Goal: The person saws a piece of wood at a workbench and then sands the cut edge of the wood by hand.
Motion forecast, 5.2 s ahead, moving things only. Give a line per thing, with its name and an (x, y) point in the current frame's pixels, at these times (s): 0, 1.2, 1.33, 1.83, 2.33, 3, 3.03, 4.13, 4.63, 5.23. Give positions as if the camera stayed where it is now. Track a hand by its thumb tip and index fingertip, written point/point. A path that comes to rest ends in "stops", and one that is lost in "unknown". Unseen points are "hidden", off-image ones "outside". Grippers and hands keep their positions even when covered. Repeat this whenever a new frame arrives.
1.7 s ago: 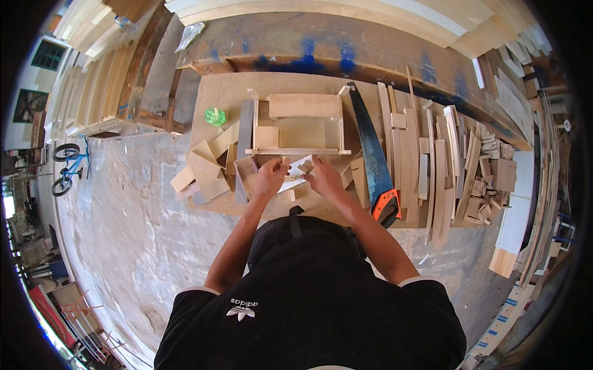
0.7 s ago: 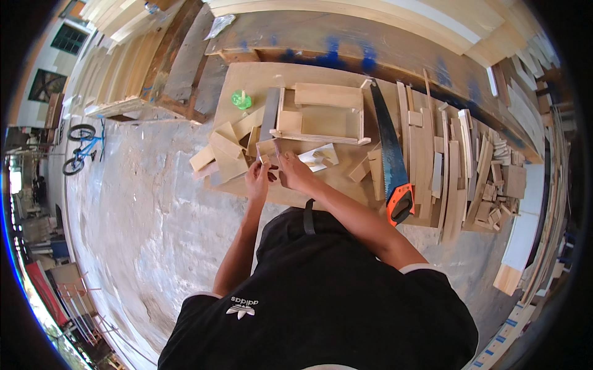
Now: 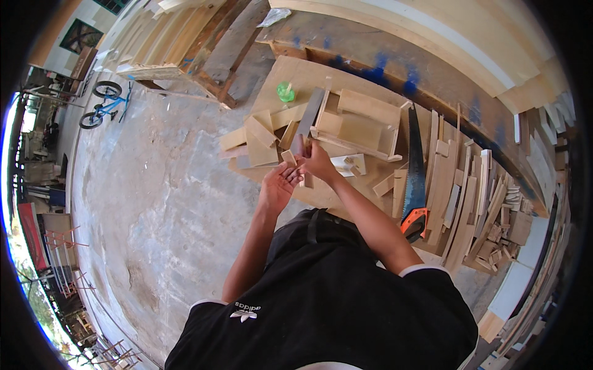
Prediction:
sanding block with reddish sandpaper: (302, 154) (404, 203) (403, 214) (420, 228) (443, 216) (433, 200) (432, 198) (366, 192) (381, 223) (378, 190)
small plywood block: (288, 158) (379, 197) (373, 198) (393, 206) (419, 214) (397, 190) (393, 187) (354, 186) (349, 199) (357, 183)
left hand: (285, 162)/(295, 159) (377, 205)/(378, 190) (374, 204)/(374, 196) (392, 215)/(396, 199) (417, 214)/(420, 209) (393, 193)/(398, 186) (389, 191)/(394, 183) (355, 186)/(358, 180) (349, 191)/(353, 193) (355, 190)/(358, 182)
right hand: (297, 158)/(308, 149) (397, 192)/(406, 180) (409, 197)/(405, 189) (421, 227)/(426, 198) (437, 226)/(456, 197) (420, 218)/(441, 188) (423, 213)/(444, 184) (368, 195)/(370, 173) (372, 227)/(394, 197) (371, 200)/(391, 177)

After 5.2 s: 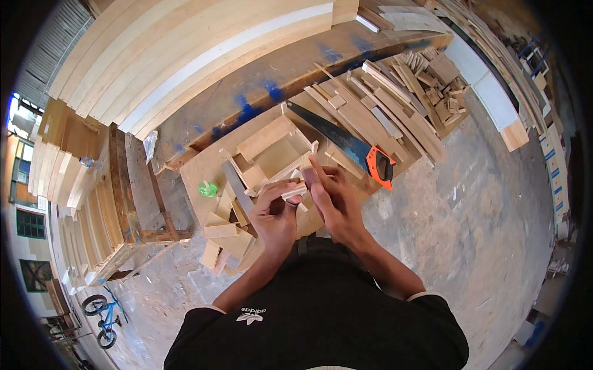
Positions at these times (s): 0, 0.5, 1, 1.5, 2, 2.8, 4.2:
sanding block with reddish sandpaper: (312, 179) (312, 188) (309, 174) (315, 179) (318, 176) (321, 174) (324, 187)
left hand: (299, 196)/(295, 191) (298, 194)/(297, 187) (295, 191)/(289, 181) (300, 192)/(299, 183) (306, 196)/(304, 187) (299, 191)/(294, 181) (304, 192)/(296, 177)
right hand: (314, 190)/(311, 164) (319, 194)/(315, 163) (311, 183)/(310, 161) (320, 189)/(317, 165) (319, 192)/(321, 162) (322, 181)/(320, 159) (327, 206)/(328, 172)

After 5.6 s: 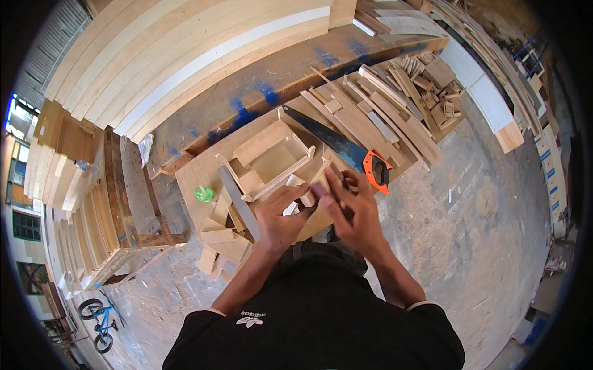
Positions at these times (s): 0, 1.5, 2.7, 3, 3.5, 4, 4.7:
sanding block with reddish sandpaper: (321, 183) (335, 189) (305, 169) (303, 168) (331, 162) (334, 177) (312, 179)
small plywood block: (307, 197) (300, 195) (291, 189) (288, 184) (298, 179) (314, 201) (297, 190)
left hand: (311, 204)/(309, 181) (303, 198)/(300, 189) (297, 189)/(289, 177) (292, 188)/(290, 176) (285, 181)/(292, 171) (325, 204)/(325, 194) (306, 197)/(299, 188)
right hand: (324, 208)/(326, 179) (331, 199)/(332, 168) (314, 182)/(311, 155) (310, 186)/(308, 160) (332, 180)/(335, 152) (333, 198)/(343, 163) (318, 192)/(317, 163)

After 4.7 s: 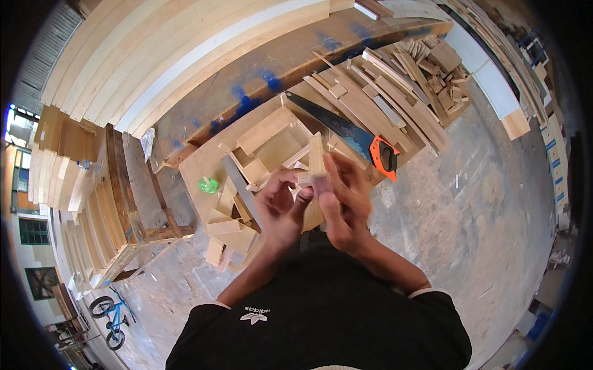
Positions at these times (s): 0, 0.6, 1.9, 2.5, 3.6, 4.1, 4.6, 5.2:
sanding block with reddish sandpaper: (319, 168) (337, 175) (323, 172) (339, 158) (344, 177) (333, 186) (337, 178) (331, 180)
small plywood block: (304, 179) (314, 177) (305, 184) (318, 185) (310, 172) (261, 140) (264, 134) (264, 134)
left hand: (313, 187)/(306, 177) (314, 193)/(303, 169) (308, 184)/(299, 154) (312, 187)/(305, 161) (297, 170)/(304, 162) (265, 141)/(261, 133) (291, 165)/(292, 155) (291, 188)/(289, 180)
right hand: (326, 182)/(324, 150) (343, 184)/(338, 154) (332, 202)/(325, 174) (347, 179)/(342, 156) (346, 168)/(337, 174) (333, 180)/(327, 177) (337, 175)/(335, 169) (333, 178)/(330, 171)

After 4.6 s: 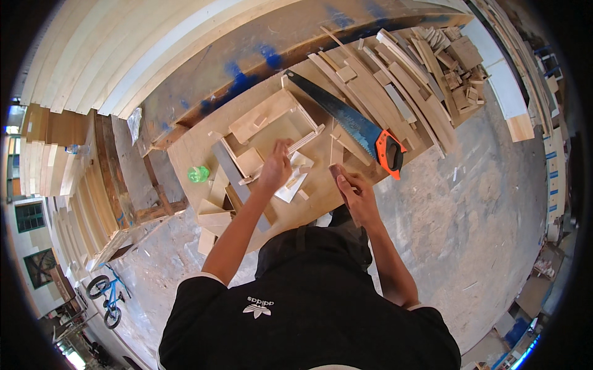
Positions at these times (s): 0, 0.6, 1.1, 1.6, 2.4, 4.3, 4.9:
sanding block with reddish sandpaper: (339, 180) (333, 181) (334, 191) (354, 200) (368, 207) (368, 219) (350, 229)
small plywood block: (291, 174) (288, 172) (319, 202) (336, 245) (366, 244) (377, 269) (365, 257)
left hand: (289, 156)/(290, 146) (287, 177)/(286, 168) (314, 193)/(313, 179) (323, 212)/(322, 202) (348, 217)/(344, 198) (348, 226)/(346, 205) (341, 212)/(336, 199)
right hand: (340, 179)/(337, 169) (335, 181)/(332, 170) (336, 204)/(339, 179) (352, 219)/(360, 188) (384, 209)/(362, 189) (381, 226)/(361, 210) (366, 214)/(345, 216)

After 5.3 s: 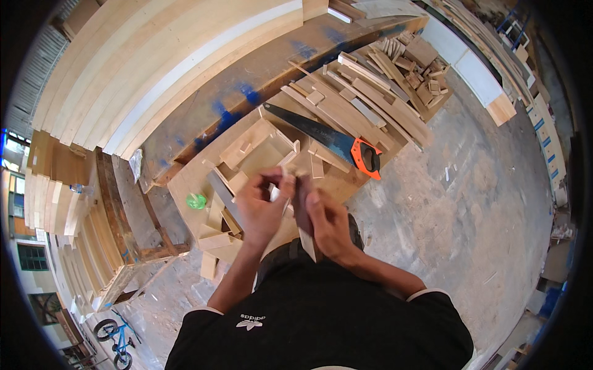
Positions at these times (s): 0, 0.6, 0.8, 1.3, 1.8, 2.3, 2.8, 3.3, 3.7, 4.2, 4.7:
sanding block with reddish sandpaper: (304, 209) (304, 189) (312, 167) (317, 169) (305, 177) (314, 172) (312, 166) (302, 167) (309, 177) (318, 194) (333, 192)
small plywood block: (288, 173) (287, 188) (294, 182) (305, 180) (292, 177) (301, 175) (300, 177) (287, 166) (294, 170) (291, 165) (295, 180)
left hand: (291, 179)/(283, 172) (295, 198)/(288, 179) (290, 191)/(286, 177) (304, 187)/(300, 183) (292, 178)/(287, 176) (303, 187)/(297, 175) (303, 186)/(302, 172) (289, 172)/(291, 161) (294, 182)/(297, 160) (281, 168)/(283, 158) (296, 184)/(292, 169)
right hand: (314, 193)/(301, 190) (316, 207)/(312, 174) (315, 187)/(312, 156) (316, 184)/(319, 153) (307, 193)/(306, 169) (315, 181)/(316, 151) (313, 186)/(313, 154) (302, 184)/(306, 150) (308, 190)/(311, 156) (320, 193)/(314, 169) (337, 194)/(335, 161)

